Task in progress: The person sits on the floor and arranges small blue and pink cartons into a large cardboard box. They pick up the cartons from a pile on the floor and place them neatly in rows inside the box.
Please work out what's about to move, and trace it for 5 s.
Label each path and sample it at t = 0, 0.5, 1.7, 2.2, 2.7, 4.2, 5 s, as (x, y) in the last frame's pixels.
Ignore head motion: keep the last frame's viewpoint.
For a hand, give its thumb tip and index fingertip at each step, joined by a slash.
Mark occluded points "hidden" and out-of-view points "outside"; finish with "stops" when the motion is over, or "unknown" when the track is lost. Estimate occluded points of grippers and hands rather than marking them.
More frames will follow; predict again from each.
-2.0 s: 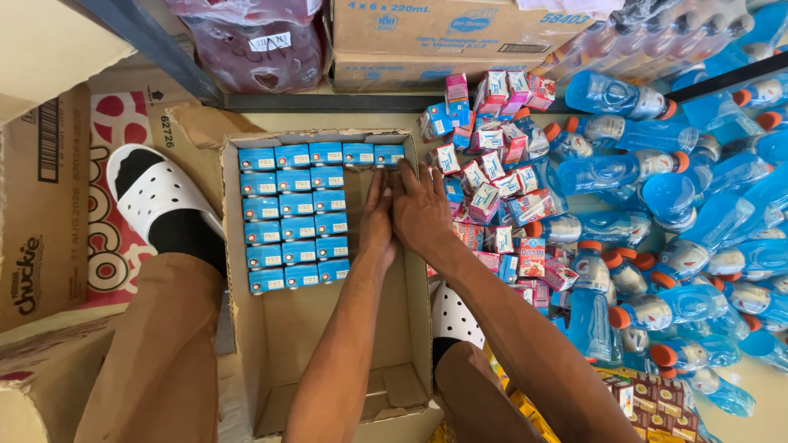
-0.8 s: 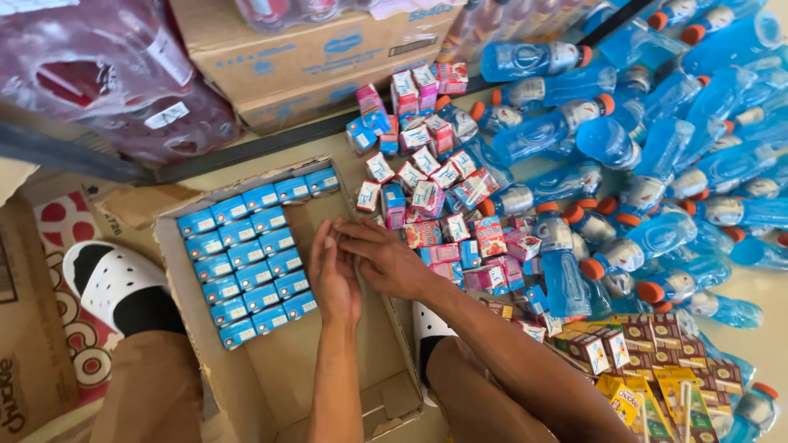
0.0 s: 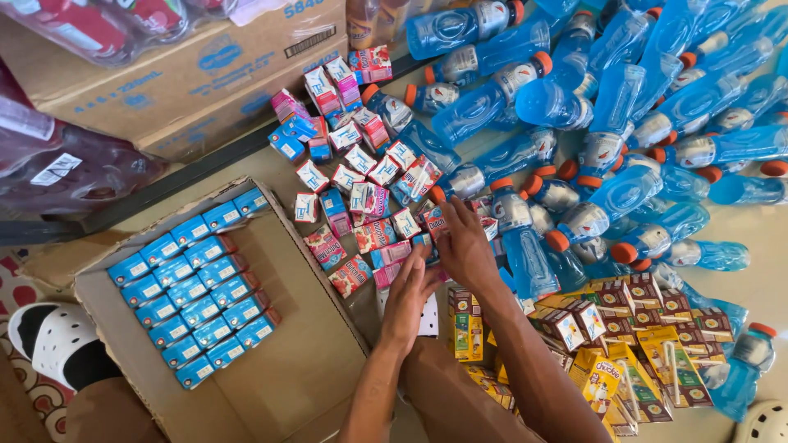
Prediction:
small red carton with blue top: (437, 223) (442, 233) (369, 262) (347, 269) (291, 271) (223, 237) (223, 237)
small pink carton with blue top: (368, 199) (368, 199) (368, 199) (368, 199) (368, 199) (368, 199) (398, 226)
left hand: (413, 262)/(419, 243) (422, 264)/(423, 249) (338, 275)/(356, 253) (311, 288)/(332, 261) (264, 290)/(286, 255) (269, 261)/(268, 246) (376, 243)/(378, 226)
right hand: (443, 233)/(445, 201) (443, 239)/(448, 216) (389, 253)/(378, 220) (348, 282)/(341, 248) (290, 290)/(277, 253) (347, 201)/(339, 171) (412, 248)/(414, 205)

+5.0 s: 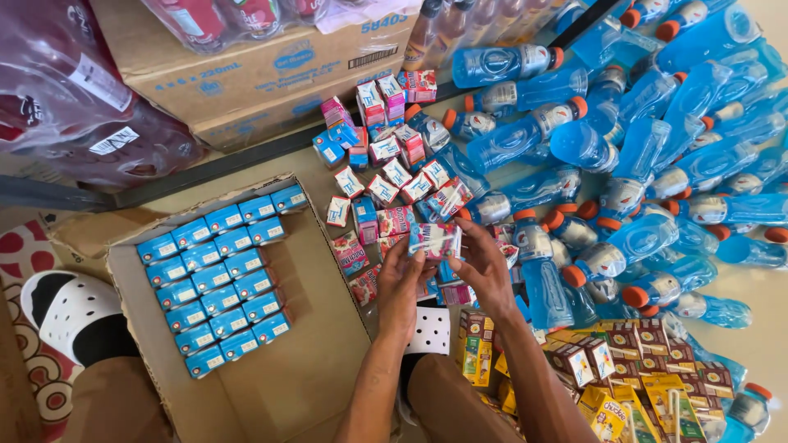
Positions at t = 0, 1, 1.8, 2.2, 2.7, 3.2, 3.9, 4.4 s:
small pink carton with blue top: (435, 240) (428, 263) (298, 250) (298, 235) (296, 217) stops
left hand: (417, 252)/(417, 238) (419, 272)/(412, 251) (303, 267)/(307, 255) (314, 253)/(315, 241) (312, 245)/(309, 229) (307, 250)/(307, 239) (439, 231)/(420, 212) (441, 226)/(427, 202)
right hand: (453, 262)/(457, 222) (440, 259)/(450, 242) (310, 264)/(290, 233) (307, 243)/(296, 223) (305, 245)/(305, 228) (340, 232)/(327, 216) (440, 217)/(451, 188) (451, 229)/(467, 191)

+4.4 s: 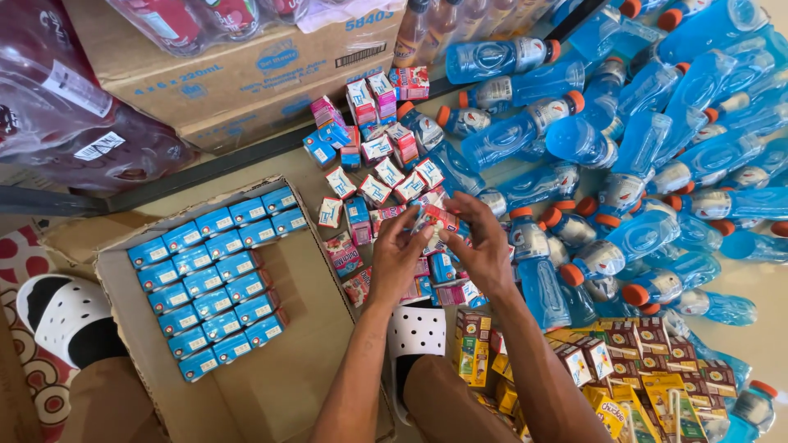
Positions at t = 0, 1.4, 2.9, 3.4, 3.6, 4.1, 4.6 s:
small red carton with blue top: (435, 224) (278, 268) (269, 258) stops
small red carton with blue top: (426, 200) (426, 200) (427, 180) (426, 225) (408, 244) (390, 264) (330, 273)
left hand: (430, 231)/(417, 207) (295, 285)/(298, 273) (378, 254)/(385, 248) (414, 258)/(406, 235) (408, 254)/(405, 236) (387, 275)/(384, 247) (329, 283)/(327, 253)
right hand: (440, 234)/(456, 195) (290, 283)/(269, 260) (437, 203)/(427, 157) (429, 243)/(441, 217) (425, 273)/(427, 253) (409, 270)/(413, 240) (350, 278)/(349, 240)

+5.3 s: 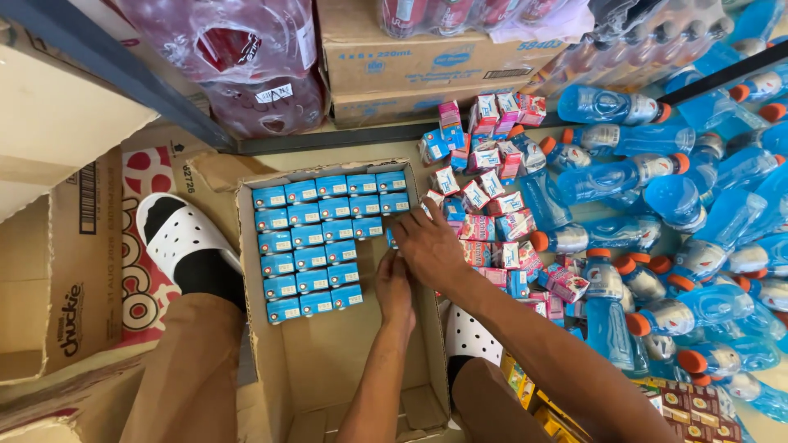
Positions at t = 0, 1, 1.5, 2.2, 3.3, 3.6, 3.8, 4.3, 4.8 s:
small red carton with blue top: (396, 235) (400, 217) stops
small red carton with blue top: (505, 204) (510, 211) (513, 215) (461, 255) (386, 252) (381, 251) (377, 247) (375, 245) (368, 242)
left hand: (401, 255)/(403, 244) (402, 239)/(407, 232) (493, 263)/(480, 242) (462, 259)/(448, 234) (384, 269)/(381, 252) (380, 268)/(378, 252) (377, 264)/(379, 251) (375, 269)/(378, 248) (372, 273)/(378, 251)
right hand: (404, 245)/(394, 223) (475, 205)/(480, 183) (507, 219)/(534, 198) (487, 271)/(489, 247) (389, 267)/(378, 239) (382, 263)/(378, 243) (381, 262)/(381, 251) (380, 266)/(379, 250) (386, 263)/(377, 250)

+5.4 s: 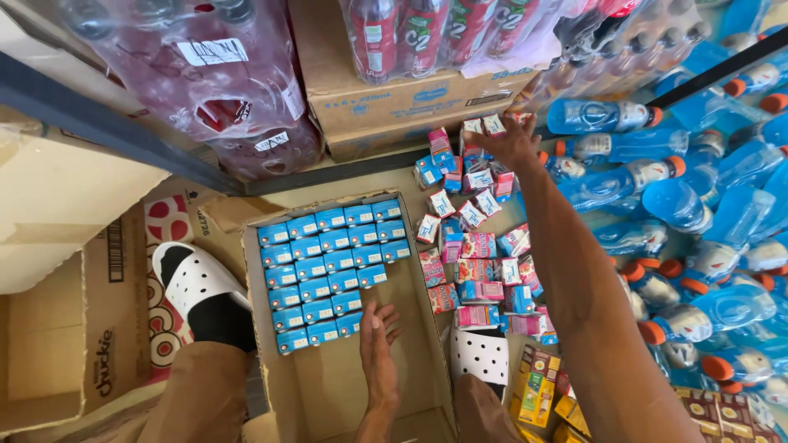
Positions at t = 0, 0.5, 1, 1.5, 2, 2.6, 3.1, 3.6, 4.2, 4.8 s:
small strawberry carton with blue top: (510, 136) (510, 136) (510, 136) (510, 136) (510, 136) (510, 136) (461, 136) (431, 156) hidden hidden
small pink carton with white base: (494, 126) (497, 133) (483, 135) (476, 140) (470, 139) (480, 172) hidden hidden hidden hidden
small red carton with white base: (472, 133) (474, 135) (463, 134) (456, 134) (457, 131) (446, 130) (446, 130) (446, 130) hidden hidden
small pink drink carton: (438, 141) (438, 141) (438, 141) (438, 141) (438, 141) (438, 141) (438, 141) (438, 141) (373, 172) (398, 176)
left hand: (373, 319)/(375, 300) (365, 318)/(365, 298) (364, 318)/(363, 299) (365, 316)/(363, 298) (365, 316)/(361, 297) (362, 315)/(359, 296) (374, 314)/(374, 298) (381, 315)/(384, 301) (377, 310)/(378, 295) (384, 303)/(387, 286)
right hand: (469, 137)/(504, 113) (487, 146)/(494, 133) (462, 154)/(475, 121) (458, 161)/(467, 133) (456, 160)/(467, 122) (482, 178)/(477, 163) (461, 146)/(471, 138) (423, 184)/(418, 146) (381, 174)/(367, 149) (427, 200)/(432, 189)

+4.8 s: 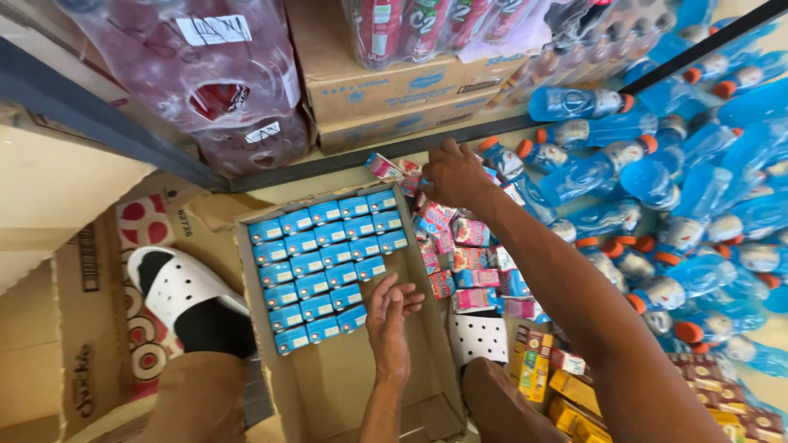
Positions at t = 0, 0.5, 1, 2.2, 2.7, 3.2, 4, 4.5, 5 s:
small strawberry carton with blue top: hidden (515, 232) (526, 229) (500, 276) (441, 287) (414, 272) (408, 261) stops
small pink drink carton: (383, 167) (383, 167) (383, 167) (383, 167) (383, 167) (383, 167) (383, 167) (398, 167) (433, 185)
left hand: (394, 292)/(394, 277) (487, 305)/(490, 287) (501, 260)/(488, 248) (493, 300)/(488, 273) (424, 304)/(412, 284) (416, 286)/(411, 274) (406, 269)/(421, 282) (415, 275)/(426, 278) (429, 268)/(438, 263)
right hand: (428, 192)/(432, 180) (514, 268)/(510, 254) (536, 237)/(540, 211) (505, 283)/(500, 247) (455, 299)/(447, 265) (428, 280)/(418, 259) (431, 241)/(423, 230) (412, 179)/(407, 163) (444, 191)/(448, 187)

